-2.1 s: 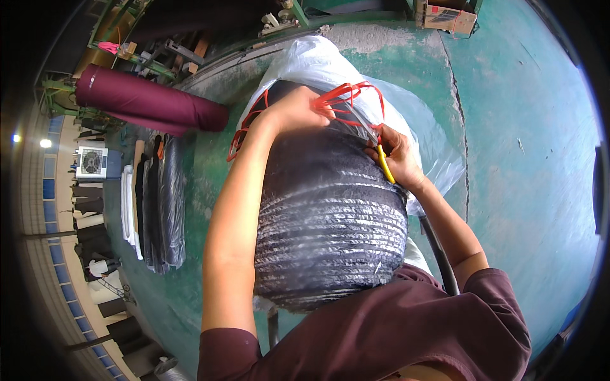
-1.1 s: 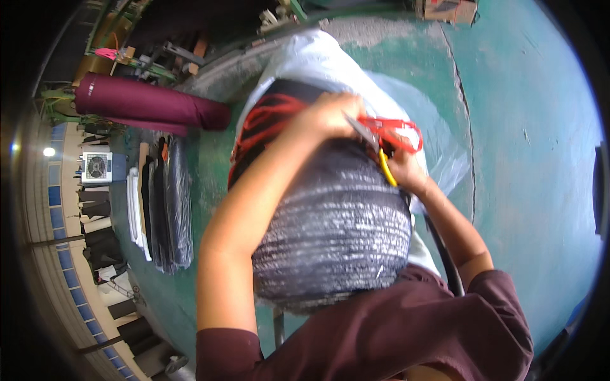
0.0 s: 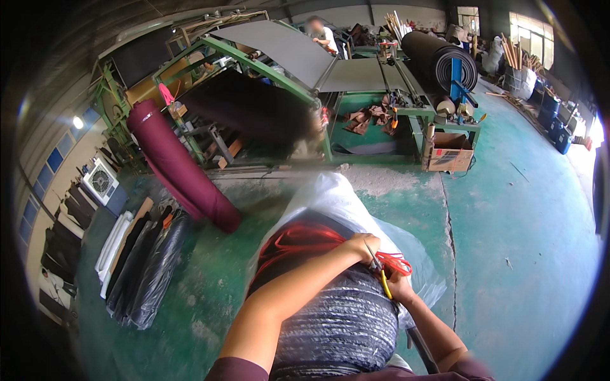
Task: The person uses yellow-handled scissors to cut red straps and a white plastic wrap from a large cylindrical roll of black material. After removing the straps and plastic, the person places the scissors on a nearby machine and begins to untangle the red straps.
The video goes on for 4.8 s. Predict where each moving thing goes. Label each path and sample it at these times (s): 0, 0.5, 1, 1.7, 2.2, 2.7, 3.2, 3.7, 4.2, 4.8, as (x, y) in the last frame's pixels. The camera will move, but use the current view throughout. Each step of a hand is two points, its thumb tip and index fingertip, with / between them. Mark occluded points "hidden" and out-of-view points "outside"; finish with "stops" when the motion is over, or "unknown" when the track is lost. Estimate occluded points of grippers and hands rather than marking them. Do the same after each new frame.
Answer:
yellow-handled scissors: (379, 270) (376, 272) (383, 270) (386, 262) (390, 260) (388, 262) (383, 267) (395, 267) (410, 279) (405, 275)
bunch of red straps: (379, 257) (375, 261) (379, 257) (344, 231) (335, 229) (345, 230) (365, 233) (361, 239) stops
left hand: (371, 260)/(370, 253) (372, 258)/(370, 256) (369, 259)/(368, 255) (374, 242)/(371, 240) (375, 251)/(372, 247) (373, 240)/(373, 240) (365, 244)/(363, 247) (355, 252)/(355, 251) stops
right hand: (375, 276)/(377, 265) (372, 280)/(372, 271) (374, 278)/(377, 271) (379, 269)/(381, 268) (382, 271)/(384, 268) (380, 274)/(384, 270) (375, 277)/(378, 274) (384, 280)/(388, 276) (413, 280)/(402, 294) (410, 270)/(401, 295)

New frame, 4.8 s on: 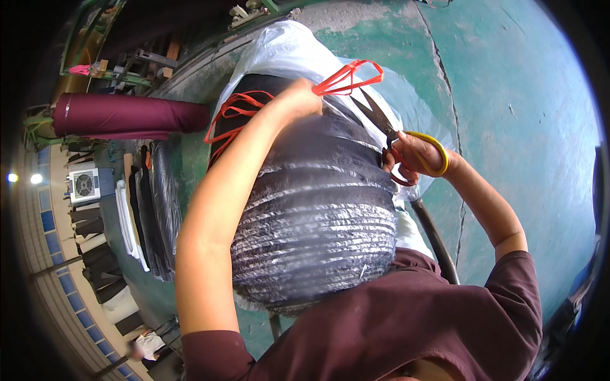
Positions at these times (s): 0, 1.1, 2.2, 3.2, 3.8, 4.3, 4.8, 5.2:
yellow-handled scissors: (393, 136) (377, 137) (365, 133) (431, 158) (430, 202) (417, 229) (419, 234) (437, 235)
bunch of red straps: (318, 90) (319, 89) (318, 89) (264, 82) (151, 189) (240, 315) (222, 322) (175, 310)
left hand: (318, 113)/(318, 106) (318, 113)/(317, 106) (319, 110)/(316, 104) (262, 87)/(262, 83) (145, 200)/(142, 190) (236, 316)/(236, 316) (189, 323)/(199, 316) (150, 320)/(151, 313)
right hand: (399, 129)/(393, 166) (389, 119)/(386, 170) (374, 110)/(375, 159) (438, 151)/(435, 181) (432, 211)/(430, 227) (415, 241)/(425, 250) (419, 244)/(418, 253) (432, 237)/(428, 251)

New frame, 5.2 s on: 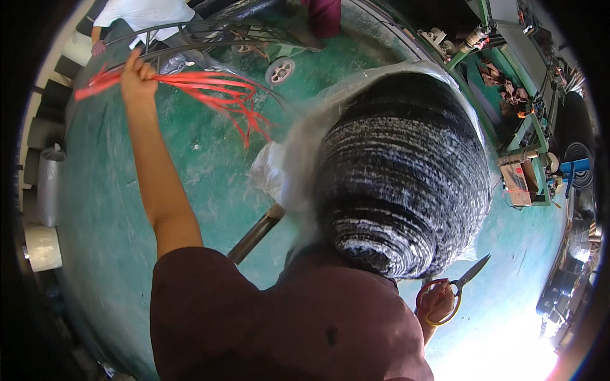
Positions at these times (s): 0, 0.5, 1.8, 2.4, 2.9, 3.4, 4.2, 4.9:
yellow-handled scissors: (457, 285) (458, 284) (420, 287) (452, 350) (436, 377) (455, 365) (502, 302) (526, 256)
bunch of red straps: (172, 80) (333, 111) (300, 211) (396, 186) (415, 213) (402, 210) (495, 257) (442, 195)
left hand: (140, 49)/(151, 46) (345, 107)/(341, 116) (334, 169)/(331, 169) (406, 191)/(393, 182) (437, 213)/(413, 200) (419, 206)/(405, 195) (498, 256)/(497, 248) (464, 170)/(459, 169)
right hand: (452, 284)/(440, 290) (448, 284)/(444, 285) (410, 286)/(408, 299) (445, 345)/(439, 352) (430, 375)/(425, 379) (448, 365)/(445, 369) (495, 306)/(494, 312) (521, 259)/(522, 264)

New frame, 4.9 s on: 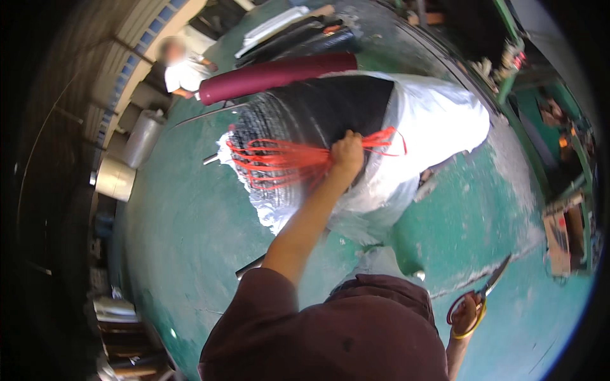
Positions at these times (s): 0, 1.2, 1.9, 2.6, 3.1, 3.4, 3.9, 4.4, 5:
yellow-handled scissors: (481, 295) (477, 239) (486, 245) (480, 241) (460, 225) (436, 212) (466, 221) (498, 240) (520, 238)
bunch of red straps: (319, 156) (267, 217) (256, 225) (293, 225) (288, 219) (265, 230) (228, 205) (204, 168) (349, 155)
left hand: (355, 141)/(355, 142) (297, 238)/(295, 237) (286, 223)/(284, 224) (331, 210)/(325, 213) (324, 218)/(320, 225) (280, 228)/(274, 236) (229, 193)/(225, 194) (144, 124)/(151, 152) (358, 122)/(362, 124)
right hand: (470, 296)/(469, 304) (469, 242)/(465, 251) (477, 250)/(472, 259) (473, 244)/(468, 253) (452, 230)/(448, 238) (430, 217)/(425, 227) (454, 225)/(451, 236) (487, 246)/(483, 254) (516, 241)/(507, 251)

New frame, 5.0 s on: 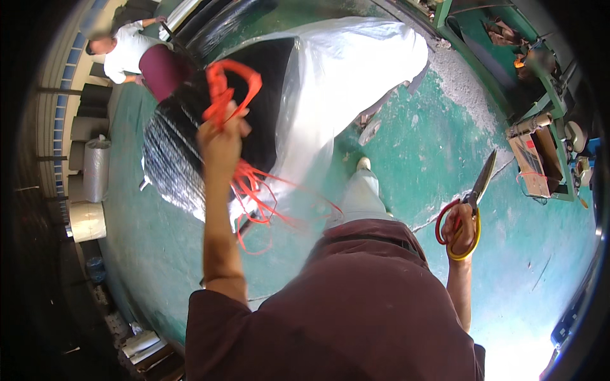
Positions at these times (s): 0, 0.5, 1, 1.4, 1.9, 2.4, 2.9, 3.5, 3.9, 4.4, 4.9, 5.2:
yellow-handled scissors: (471, 200) (421, 102) (323, 63) (327, 72) (334, 60) (349, 52) (363, 43) (377, 38) (379, 42) (373, 35) (373, 26) (373, 29)
bunch of red straps: (234, 157) (325, 68) (368, 96) (371, 95) (385, 109) (385, 108) (390, 111) (399, 110) (342, 37) (338, 54) (348, 28) (353, 28)
white plastic wrap: (348, 71) (348, 71) (329, 36) (325, 35) (329, 38) (330, 27) (333, 18) (348, 9) outside (350, 10) (359, 2) (363, 2)
left hand: (233, 118)/(241, 116) (328, 76)/(315, 73) (365, 105)/(352, 80) (369, 104)/(357, 79) (377, 116)/(377, 111) (380, 115)/(387, 90) (382, 114)/(394, 90) (392, 113)/(398, 105) (359, 18)/(353, 11) (348, 30)/(350, 27) stops
right hand: (465, 205)/(456, 215) (437, 101)/(401, 120) (326, 54)/(314, 82) (338, 61)/(318, 87) (335, 46)/(329, 77) (353, 37)/(338, 62) (364, 27)/(354, 49) (377, 26)/(373, 42) (379, 29)/(372, 42) (374, 24)/(364, 39) (375, 18)/(365, 34) (376, 19)/(361, 32)

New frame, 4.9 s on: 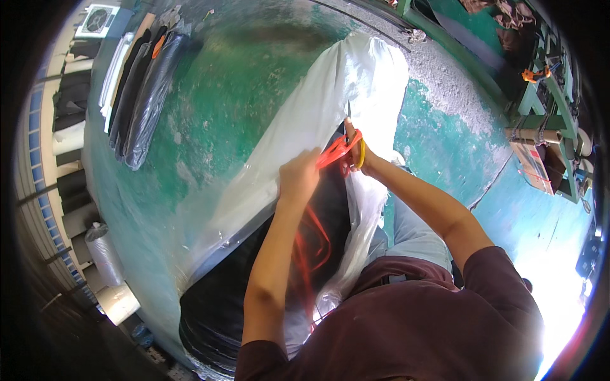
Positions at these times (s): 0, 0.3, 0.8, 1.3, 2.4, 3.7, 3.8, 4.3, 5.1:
yellow-handled scissors: (351, 135) (349, 131) (349, 123) (381, 150) (352, 142) (353, 114) (353, 121) (357, 116) (365, 97)
bunch of red straps: (316, 171) (325, 168) (320, 161) (240, 160) (318, 177) (321, 159) (323, 135) (320, 125) (317, 125)
white plastic wrap: (319, 110) (324, 104) (319, 102) (333, 95) (333, 95) (345, 76) (347, 75) (348, 59) (331, 59)
left hand: (313, 163)/(318, 151) (318, 163)/(322, 157) (313, 161)/(315, 155) (263, 107)/(256, 100) (331, 121)/(330, 119) (339, 127)/(332, 123) stops
right hand: (350, 118)/(342, 152) (349, 112)/(331, 135) (347, 108)/(346, 134) (376, 144)/(380, 169) (351, 133)/(348, 163) (352, 97)/(344, 129) (354, 97)/(343, 125) (351, 93)/(347, 121) (363, 76)/(358, 96)

